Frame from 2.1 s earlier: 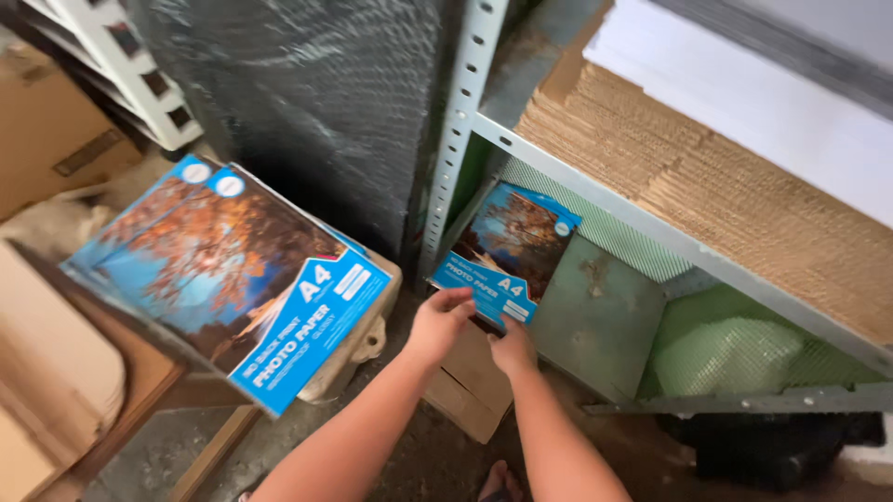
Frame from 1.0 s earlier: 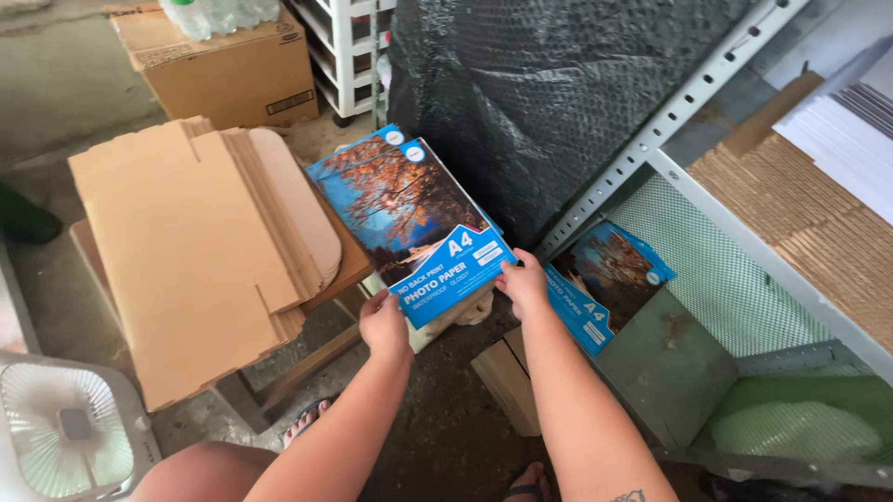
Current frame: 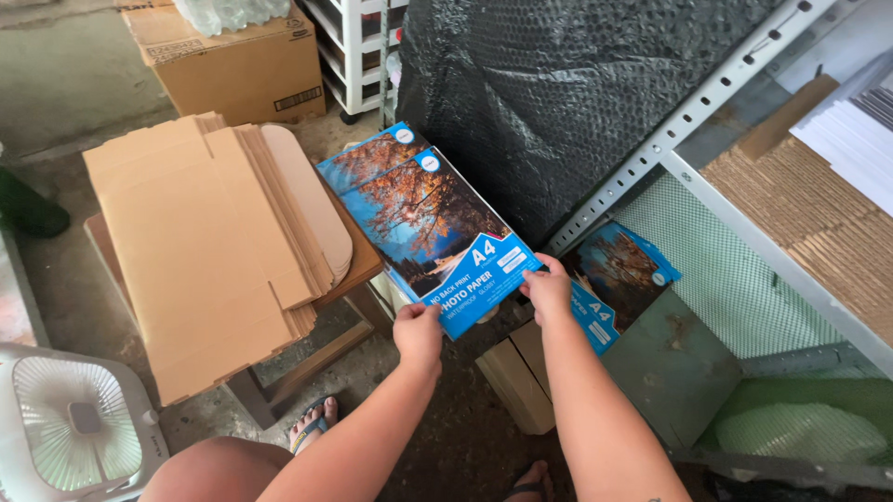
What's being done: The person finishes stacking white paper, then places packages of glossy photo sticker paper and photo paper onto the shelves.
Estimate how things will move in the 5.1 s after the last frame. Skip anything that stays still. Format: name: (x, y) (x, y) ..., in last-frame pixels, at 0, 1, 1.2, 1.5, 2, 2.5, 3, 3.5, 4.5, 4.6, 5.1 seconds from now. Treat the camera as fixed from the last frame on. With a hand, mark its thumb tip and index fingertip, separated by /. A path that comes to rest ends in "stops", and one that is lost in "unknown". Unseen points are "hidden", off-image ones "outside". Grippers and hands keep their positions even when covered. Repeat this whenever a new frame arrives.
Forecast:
blue A4 photo paper pack: (440, 240) (526, 309) (550, 333) (594, 371) (632, 331) (631, 305) (631, 284) (622, 276) stops
left hand: (442, 307)/(434, 312) (541, 393)/(523, 392) (558, 413)/(541, 410) (594, 441)/(582, 435) (600, 364)/(582, 355) (576, 316)/(568, 309) (556, 291)/(555, 282) (579, 290)/(567, 275) (568, 302)/(553, 286) (570, 308)/(551, 286) (562, 335)/(556, 330)
right hand: (524, 273)/(539, 255) (613, 350)/(609, 337) (632, 375)/(624, 361) (661, 433)/(660, 415) (641, 420)/(653, 402) (616, 383)/(634, 380) (606, 360)/(621, 359) (604, 343)/(618, 343) (600, 353)/(602, 345) (600, 352)/(602, 346) (595, 338)/(602, 333)

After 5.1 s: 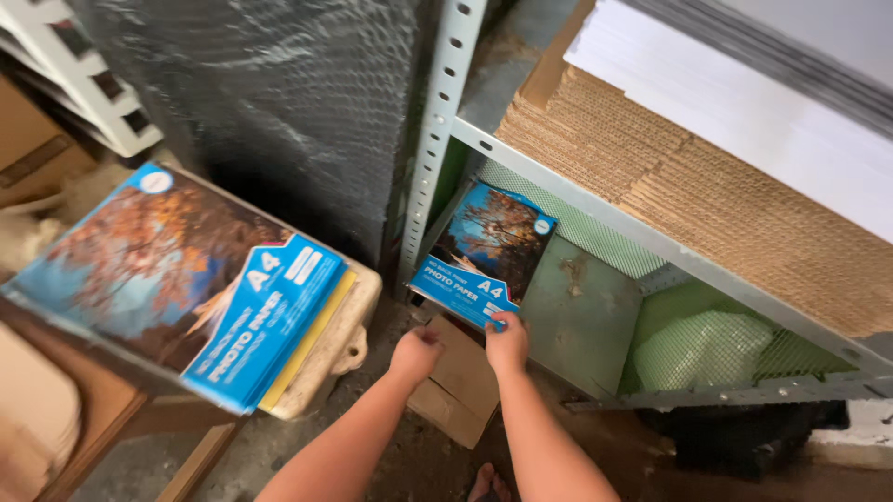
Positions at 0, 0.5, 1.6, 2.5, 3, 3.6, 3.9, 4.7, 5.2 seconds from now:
blue A4 photo paper pack: (484, 254) (460, 288) stops
blue A4 photo paper pack: (181, 283) (181, 283) (193, 284) (180, 289) (230, 310) (302, 344) (327, 357) (425, 405) (505, 386)
left hand: (446, 345)/(441, 339) (350, 368)/(347, 358) (212, 396)/(188, 377) (222, 405)/(188, 390) (283, 425)/(256, 415) (345, 443)/(335, 455) (384, 452)/(369, 453) (478, 497)/outside (491, 464)/(472, 446)
right hand: (485, 329)/(491, 321) (411, 307)/(412, 302) (305, 299)/(341, 253) (289, 318)/(326, 264) (334, 322)/(370, 280) (422, 321)/(427, 300) (449, 327)/(443, 323) (540, 366)/(525, 355) (601, 399)/(591, 377)

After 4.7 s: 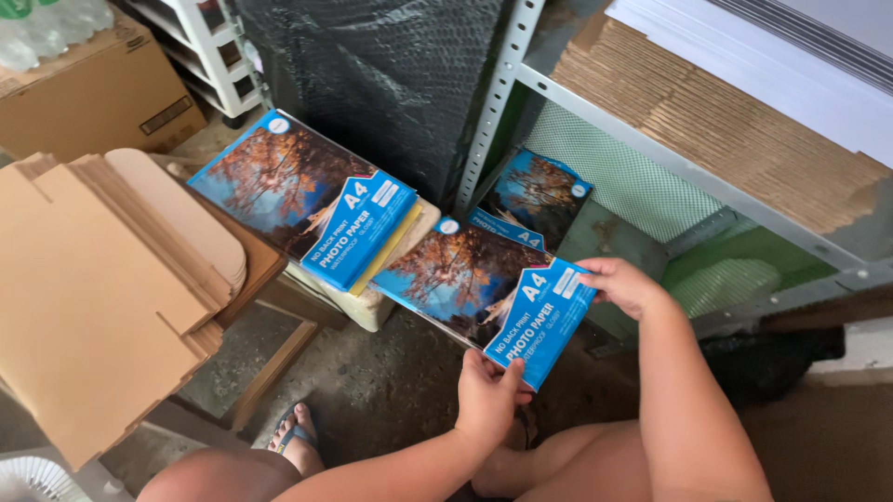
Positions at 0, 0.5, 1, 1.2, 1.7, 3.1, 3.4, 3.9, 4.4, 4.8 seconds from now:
blue A4 photo paper pack: (481, 296) (545, 286) (572, 236) (569, 223) (558, 207) (531, 197) (525, 198) stops
left hand: (520, 364)/(501, 371) (531, 345)/(516, 336) (522, 281)/(516, 262) (503, 259)/(503, 245) (493, 216)/(485, 222) (504, 197)/(473, 211) (498, 205)/(472, 220) (482, 255)/(480, 258) (403, 278)/(404, 274) (341, 271)/(312, 267)
right hand: (574, 283)/(561, 276) (624, 309)/(617, 295) (584, 317)/(596, 295) (572, 302)/(587, 284) (555, 271)/(571, 259) (526, 262)/(542, 246) (522, 263)/(539, 247) (492, 265)/(500, 254) (445, 258)/(446, 252) (417, 227)/(423, 215)

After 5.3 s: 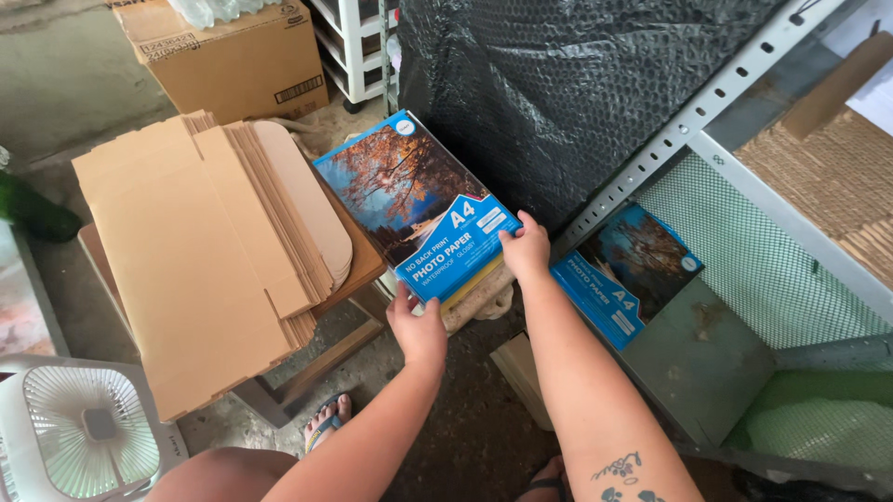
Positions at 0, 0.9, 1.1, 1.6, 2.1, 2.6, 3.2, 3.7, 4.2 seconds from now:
blue A4 photo paper pack: (416, 209) (422, 220) (428, 227) (456, 255) (483, 275) (498, 297) (573, 340) (651, 340) (669, 330)
left hand: (441, 304)/(399, 283) (444, 316)/(411, 302) (461, 327)/(431, 319) (482, 340)/(473, 349) (524, 368)/(508, 362) (548, 401)/(528, 383) (614, 444)/(588, 429) (649, 407)/(631, 388) (647, 374)/(632, 353)
right hand: (496, 234)/(517, 214) (504, 244)/(516, 235) (524, 245)/(532, 243) (556, 264)/(565, 260) (582, 280)/(575, 273) (599, 303)/(590, 298) (676, 355)/(664, 347) (735, 386)/(737, 375) (744, 391)/(748, 383)

